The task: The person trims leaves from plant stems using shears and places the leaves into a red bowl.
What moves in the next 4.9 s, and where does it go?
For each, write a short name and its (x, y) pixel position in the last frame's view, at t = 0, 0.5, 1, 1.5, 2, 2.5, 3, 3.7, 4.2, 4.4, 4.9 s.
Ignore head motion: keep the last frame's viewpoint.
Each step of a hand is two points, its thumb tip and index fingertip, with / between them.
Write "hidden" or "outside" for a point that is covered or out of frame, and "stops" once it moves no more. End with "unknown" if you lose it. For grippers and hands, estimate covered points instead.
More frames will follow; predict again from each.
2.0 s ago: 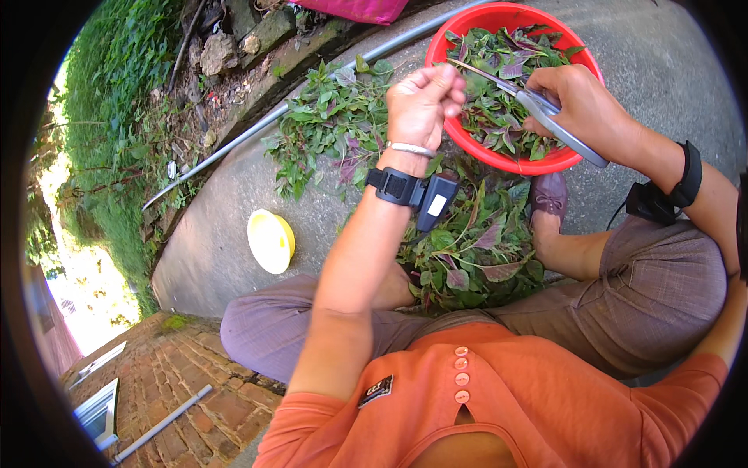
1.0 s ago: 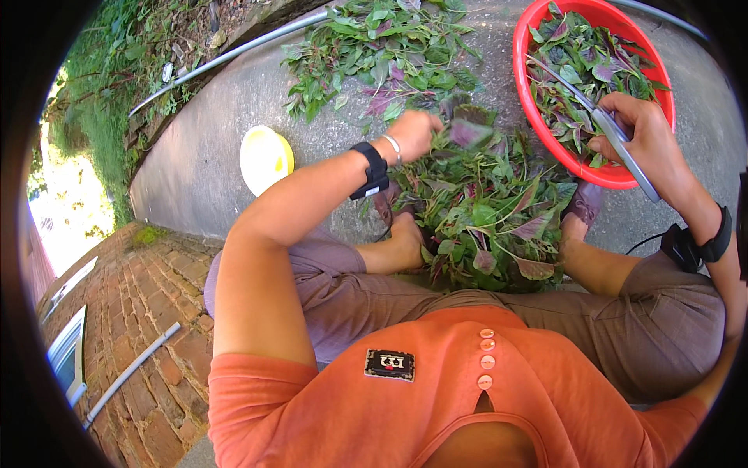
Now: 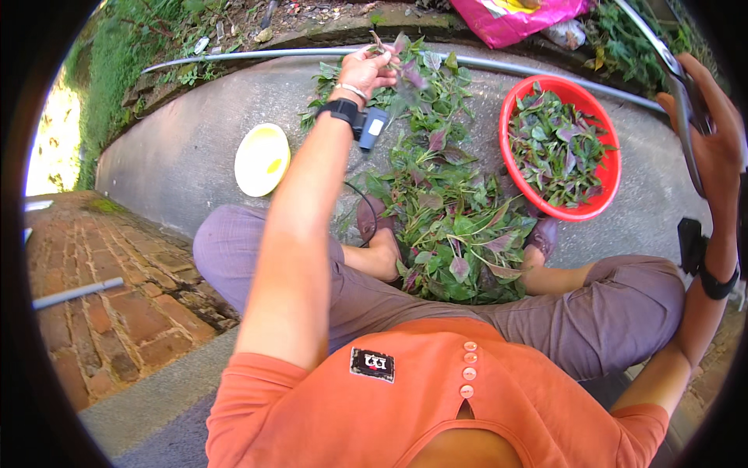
grey-handled metal shears: (676, 70) (556, 88) (533, 116) (529, 118) (532, 120) (532, 124) (536, 123) (536, 122) (537, 124) stops
amaranth stem with dark purple leaves: (400, 68) (432, 86) (431, 75) (466, 88) (469, 91) (472, 96) (476, 90) (470, 79) (474, 77) stops
left hand: (389, 58)/(392, 50) (411, 84)/(407, 72) (411, 75)/(410, 70) (442, 81)/(451, 74) (450, 88)/(463, 83) (459, 93)/(466, 84) (457, 90)/(459, 82) (449, 87)/(447, 85) (454, 84)/(454, 83) (451, 85)/(448, 85) (456, 84)/(449, 84)
right hand: (667, 94)/(680, 63) (560, 126)/(567, 81) (568, 148)/(548, 107) (562, 149)/(547, 112) (564, 155)/(550, 115) (563, 157)/(549, 115) (562, 157)/(553, 121) (565, 159)/(555, 121) (566, 160)/(555, 122) stops

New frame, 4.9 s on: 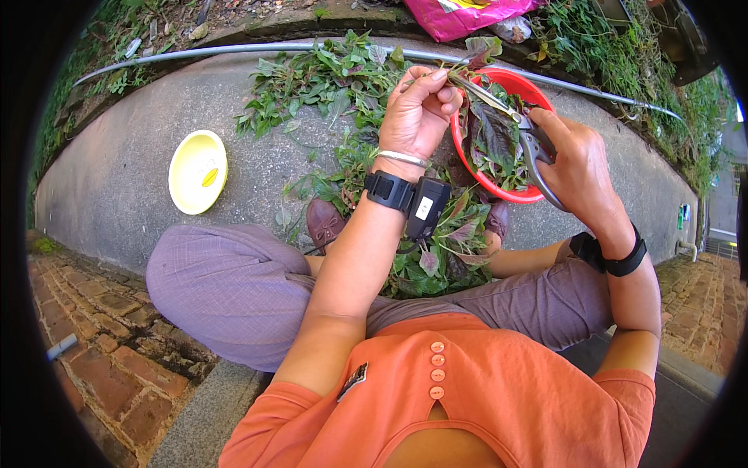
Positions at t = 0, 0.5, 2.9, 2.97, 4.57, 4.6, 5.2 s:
grey-handled metal shears: (521, 121) (539, 156) (573, 113) (575, 123) (540, 125) (542, 124) (541, 103)
amaranth stem with dark purple leaves: (463, 70) (483, 78) hidden hidden hidden hidden hidden
amaranth stem with large green and purple leaves: hidden hidden hidden hidden (350, 57) (351, 56) (361, 33)
left hand: (437, 75)/(430, 75) (456, 79)/(447, 83) (361, 114)/(363, 116) (362, 98)/(363, 99) (344, 84)/(346, 80) (342, 79)/(344, 73) (329, 0)/(330, 1)
right hand: (544, 154)/(537, 122) (541, 163)/(541, 136) (577, 136)/(583, 118) (577, 141)/(584, 123) (554, 141)/(553, 124) (554, 142)/(553, 124) (546, 125)/(547, 105)

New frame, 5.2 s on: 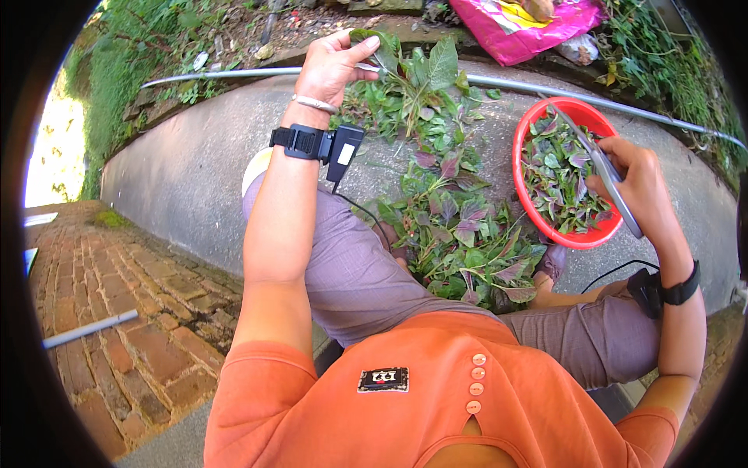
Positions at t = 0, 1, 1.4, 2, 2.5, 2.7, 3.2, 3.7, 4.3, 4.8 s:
grey-handled metal shears: (596, 156) (599, 82) (604, 79) (589, 96) (572, 97) (561, 109) (600, 135) (572, 149) stops
amaranth stem with large green and purple leaves: (411, 75) (542, 91) (535, 85) (520, 107) (509, 106) (499, 105) (475, 83) (474, 76) (478, 78) (481, 75)
left hand: (374, 42)/(376, 42) (482, 110)/(492, 109) (534, 126)/(544, 120) (534, 140)/(545, 137) (535, 145)/(542, 136) (526, 138)/(533, 133) (504, 115)/(518, 107) (504, 107)/(510, 100) (498, 100)/(493, 86) (503, 102)/(500, 90)
right hand: (599, 181)/(603, 157) (571, 102)/(577, 86) (580, 107)/(581, 81) (561, 134)/(566, 95) (550, 147)/(552, 104) (544, 154)/(546, 104) (585, 165)/(596, 127) (590, 184)/(588, 148) stops

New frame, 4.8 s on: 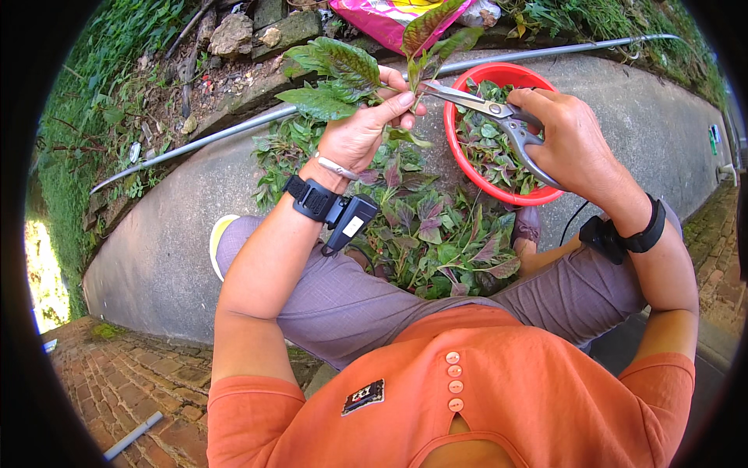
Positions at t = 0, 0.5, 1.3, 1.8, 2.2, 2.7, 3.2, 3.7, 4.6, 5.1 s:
grey-handled metal shears: (496, 110) (497, 108) (507, 126) (550, 155) (548, 158) (583, 114) (557, 122) (508, 151) (522, 121) (536, 106)
amaranth stem with large green and purple leaves: (380, 80) (381, 78) (417, 82) (491, 87) (488, 90) (462, 104) (510, 193) (498, 222) (480, 200) (435, 144)
left hand: (410, 96)/(404, 86) (419, 98)/(408, 88) (445, 109)/(439, 93) (493, 118)/(486, 100) (492, 114)/(483, 99) (486, 127)/(483, 108) (481, 230)/(493, 215) (472, 240)/(482, 218) (420, 137)/(462, 161) (416, 134)/(426, 123)
right hand: (528, 138)/(516, 104) (528, 134)/(517, 102) (539, 156)/(526, 125) (557, 180)/(561, 156) (548, 182)/(557, 166) (570, 139)/(577, 112) (526, 144)/(525, 121) (512, 191)/(502, 159) (523, 167)/(510, 142) (540, 135)/(537, 99)

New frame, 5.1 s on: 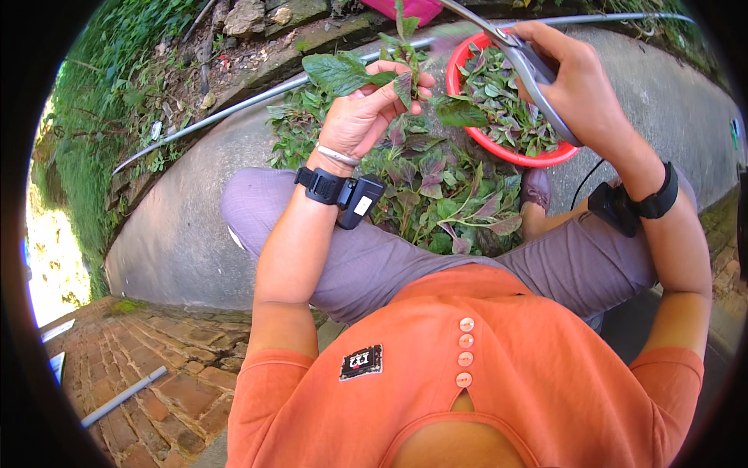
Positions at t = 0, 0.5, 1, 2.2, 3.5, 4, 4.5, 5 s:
grey-handled metal shears: (510, 47) (496, 80) (494, 84) (539, 109) (545, 88) (530, 86) (524, 82) (516, 69)
amaranth stem with large green and purple leaves: (397, 76) (368, 60) (362, 50) (447, 58) (483, 203) stops
amaranth stem with narrow green leaves: hidden hidden hidden hidden hidden hidden (322, 83) (286, 48)
left hand: (398, 82)/(409, 73) (382, 69)/(389, 57) (401, 69)/(404, 51) (477, 74)/(467, 65) (322, 119)/(326, 123) (370, 127)/(371, 123) (309, 88)/(317, 77) (272, 61)/(277, 67)
right hand: (518, 75)/(511, 41) (531, 103)/(516, 73) (530, 110)/(513, 83) (547, 134)/(552, 115) (580, 106)/(567, 77) (566, 97)/(546, 71) (571, 101)/(552, 74) (564, 86)/(552, 66)

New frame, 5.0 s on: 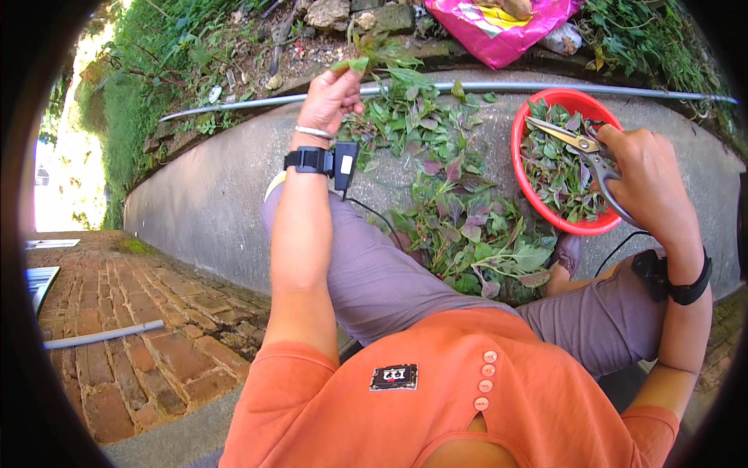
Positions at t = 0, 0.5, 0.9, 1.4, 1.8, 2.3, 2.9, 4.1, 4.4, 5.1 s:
grey-handled metal shears: (584, 144) (581, 128) (580, 119) (584, 107) (562, 115) (563, 115) (582, 128) (605, 132) (573, 127) (571, 163)
amaranth stem with narrow green leaves: (374, 58) (408, 47) (418, 48) (436, 70) (480, 86) (507, 89) (530, 94) hidden hidden hidden
left hand: (357, 68)/(360, 75) (391, 67)/(394, 46) (399, 69)/(407, 57) (424, 87)/(441, 78) (474, 103)/(485, 108) (495, 104)/(504, 112) (518, 112)/(526, 107) (469, 204)/(475, 207) (425, 148)/(426, 149) (463, 139)/(460, 136)
right hand: (622, 170)/(617, 150) (611, 158)/(606, 130) (610, 149)/(602, 115) (605, 138)/(602, 101) (596, 146)/(587, 106) (592, 146)/(590, 116) (593, 165)/(604, 144) (613, 168)/(625, 142) (591, 156)/(592, 124) (603, 189)/(589, 153)

